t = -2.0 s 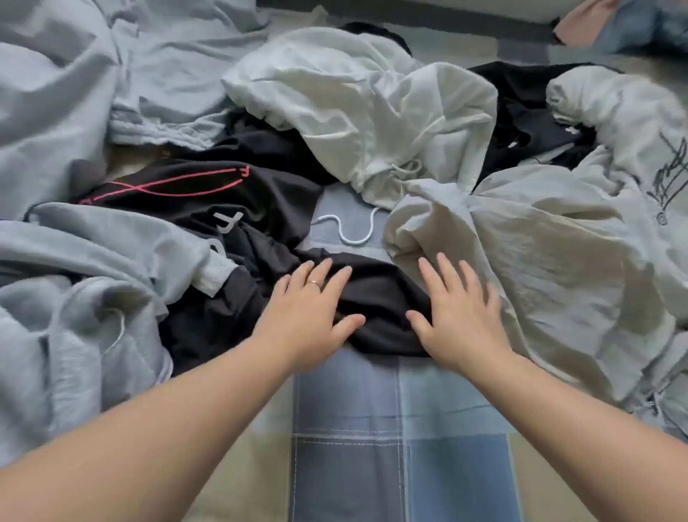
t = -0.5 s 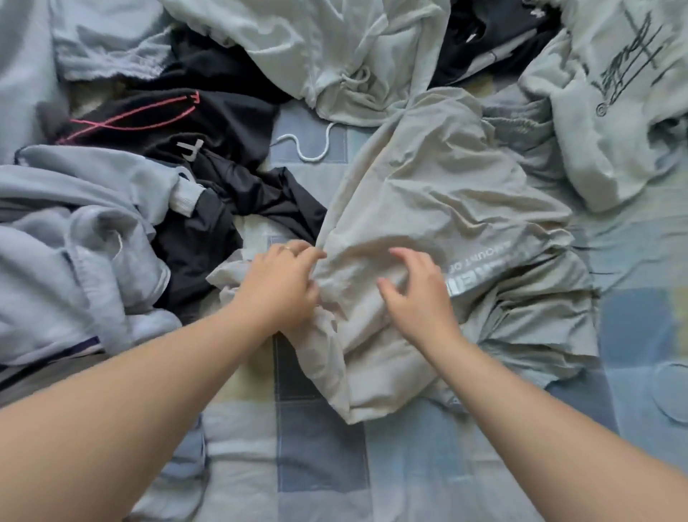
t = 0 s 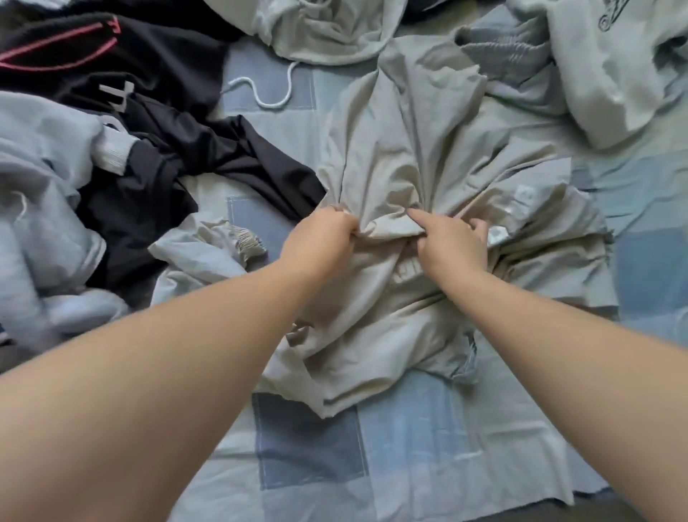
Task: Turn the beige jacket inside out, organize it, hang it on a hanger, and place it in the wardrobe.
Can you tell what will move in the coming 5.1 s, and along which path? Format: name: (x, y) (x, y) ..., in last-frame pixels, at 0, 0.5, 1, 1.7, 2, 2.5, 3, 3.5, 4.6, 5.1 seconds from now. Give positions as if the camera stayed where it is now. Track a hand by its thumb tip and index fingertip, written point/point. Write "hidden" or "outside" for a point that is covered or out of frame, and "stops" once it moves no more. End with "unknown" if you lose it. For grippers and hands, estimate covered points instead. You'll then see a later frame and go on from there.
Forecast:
beige jacket: (403, 242) (409, 345) (385, 360) outside hidden hidden hidden hidden hidden hidden
left hand: (345, 232)/(347, 243) (303, 501)/(300, 515) (336, 270)/(321, 223) outside/(302, 516) unknown
right hand: (430, 233)/(409, 212) (394, 487)/(373, 468) (376, 259)/(388, 205) outside unknown

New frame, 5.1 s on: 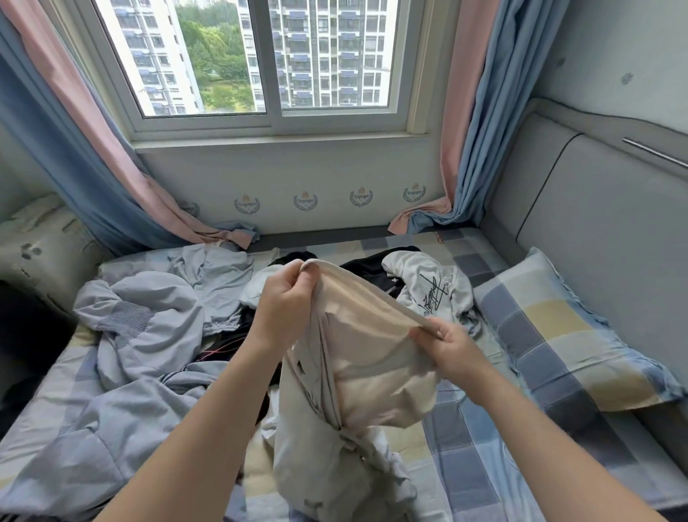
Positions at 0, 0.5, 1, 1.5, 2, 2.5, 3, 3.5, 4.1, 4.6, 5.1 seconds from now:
beige jacket: (349, 387) (392, 404) (368, 419) (372, 416) (362, 408) (341, 415) (365, 407) (411, 424) (390, 378) (413, 395) (358, 431)
left hand: (312, 265)/(310, 290) (375, 302)/(375, 320) (351, 281)/(359, 305) (359, 316)/(350, 325) (365, 327)/(366, 340) (356, 295)/(361, 303) (316, 294)/(321, 295) (423, 387)/(408, 362) (326, 374)/(312, 351) (387, 382)/(389, 386) (356, 328)/(370, 337)
right hand: (408, 331)/(404, 336) (403, 275)/(402, 296) (381, 373)/(401, 377) (406, 297)/(387, 296) (406, 299)/(413, 281) (362, 377)/(358, 373) (427, 389)/(421, 389) (415, 310)/(413, 306) (447, 272)/(440, 281) (450, 258)/(425, 276) (354, 420)/(369, 386)

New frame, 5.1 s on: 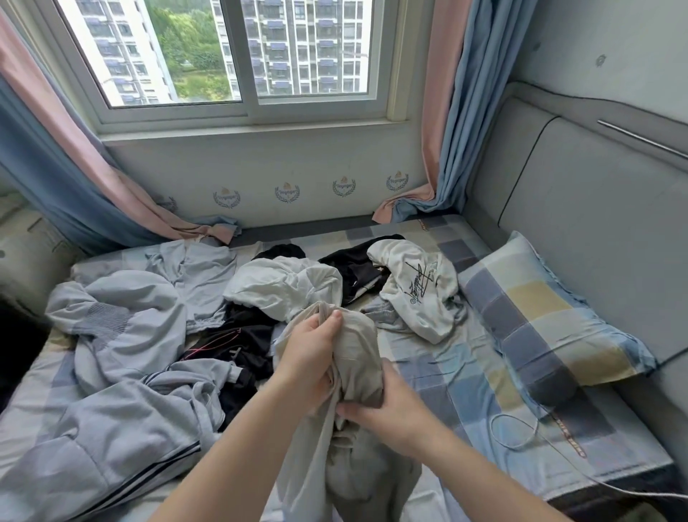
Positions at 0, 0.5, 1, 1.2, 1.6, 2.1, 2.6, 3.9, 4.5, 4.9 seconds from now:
beige jacket: (344, 420) (378, 407) (400, 400) (372, 391) (332, 404) (310, 413) (376, 438) (352, 422) (385, 416) (360, 407)
left hand: (339, 316)/(353, 325) (318, 328)/(303, 320) (360, 353)/(365, 356) (312, 328)/(316, 332) (300, 314)/(308, 324) (285, 313)/(289, 315) (398, 397)/(388, 358) (290, 307)/(315, 303) (377, 394)/(354, 391) (287, 321)/(310, 319)
right hand: (339, 409)/(354, 374) (411, 325)/(400, 321) (406, 300)/(393, 298) (421, 302)/(429, 309) (412, 315)/(434, 297) (430, 378)/(407, 363) (455, 248)/(427, 232) (412, 350)/(409, 355) (422, 296)/(418, 313) (462, 321)/(440, 321)

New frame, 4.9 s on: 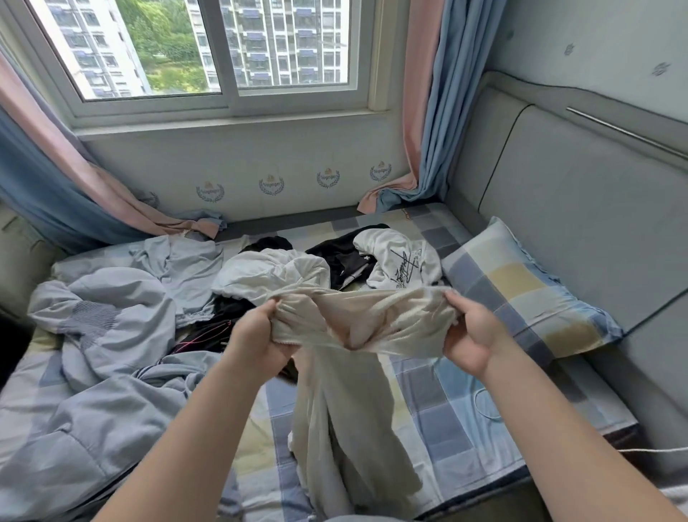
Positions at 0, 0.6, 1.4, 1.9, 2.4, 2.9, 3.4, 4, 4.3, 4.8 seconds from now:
beige jacket: (349, 377) (318, 371) (267, 447) outside hidden hidden hidden hidden hidden hidden
left hand: (278, 301)/(300, 299) (313, 285)/(334, 288) (278, 410)/(295, 426) outside unknown
right hand: (441, 294)/(421, 294) (383, 341)/(345, 392) (291, 474)/(291, 466) outside unknown

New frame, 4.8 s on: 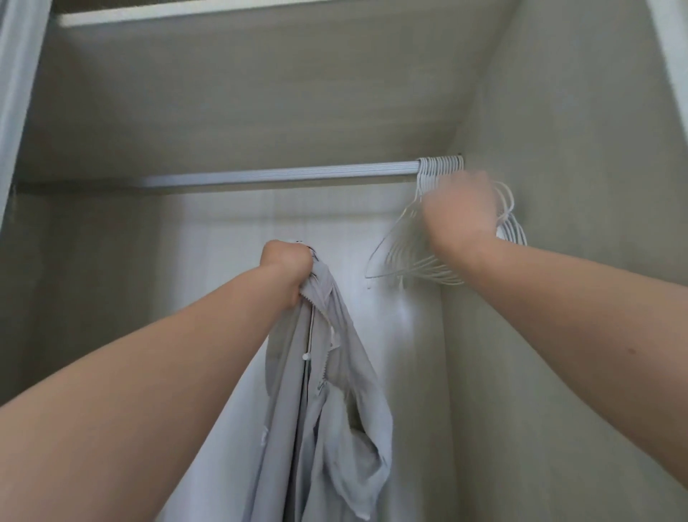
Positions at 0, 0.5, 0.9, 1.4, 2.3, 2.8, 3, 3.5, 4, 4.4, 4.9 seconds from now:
beige jacket: (323, 398) (330, 390) (311, 394) (229, 453) hidden hidden hidden hidden hidden hidden hidden
white wire hanger: hidden (426, 238) (393, 200) (392, 243) hidden hidden hidden hidden hidden hidden hidden
left hand: (305, 253)/(307, 253) (295, 254)/(298, 252) (274, 256)/(280, 249) (191, 272)/(197, 265) (390, 352)/(397, 391) unknown
right hand: (441, 210)/(436, 193) (465, 184)/(455, 178) (438, 168)/(433, 157) (398, 245)/(401, 243) unknown

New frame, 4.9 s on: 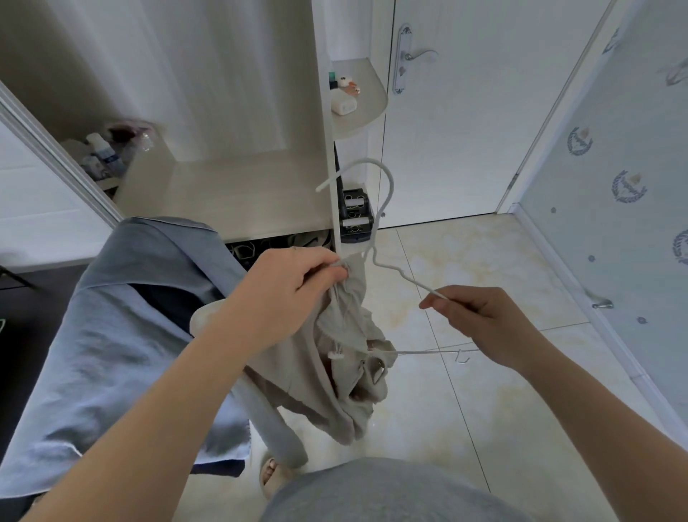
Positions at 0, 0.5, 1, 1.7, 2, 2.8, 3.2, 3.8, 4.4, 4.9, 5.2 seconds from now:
beige jacket: (317, 355) (324, 376) (332, 364) (334, 377) (335, 389) (353, 387) (385, 375) (399, 363) (394, 359) (407, 364) (415, 370)
white wire hanger: (371, 301) (347, 271) (337, 265) (328, 274) (319, 302) (374, 300) (394, 302) (410, 292) (402, 286) (395, 277) (385, 272)
left hand: (338, 267)/(342, 276) (341, 264)/(337, 284) (331, 256)/(327, 288) (316, 269)/(311, 304) (308, 287)/(315, 306) (366, 307)/(368, 306) (372, 291)/(353, 279) (319, 249)/(324, 240) (335, 256)/(333, 257) (351, 276)/(334, 256) (342, 264)/(346, 274)
right hand: (433, 299)/(422, 306) (434, 288)/(428, 270) (373, 337)/(378, 347) (397, 398)/(399, 394) (457, 362)/(435, 346) (385, 311)/(392, 310) (390, 303)/(393, 305) (401, 288)/(408, 322) (397, 283)/(408, 302) (385, 269)/(413, 290) (398, 263)/(401, 275)

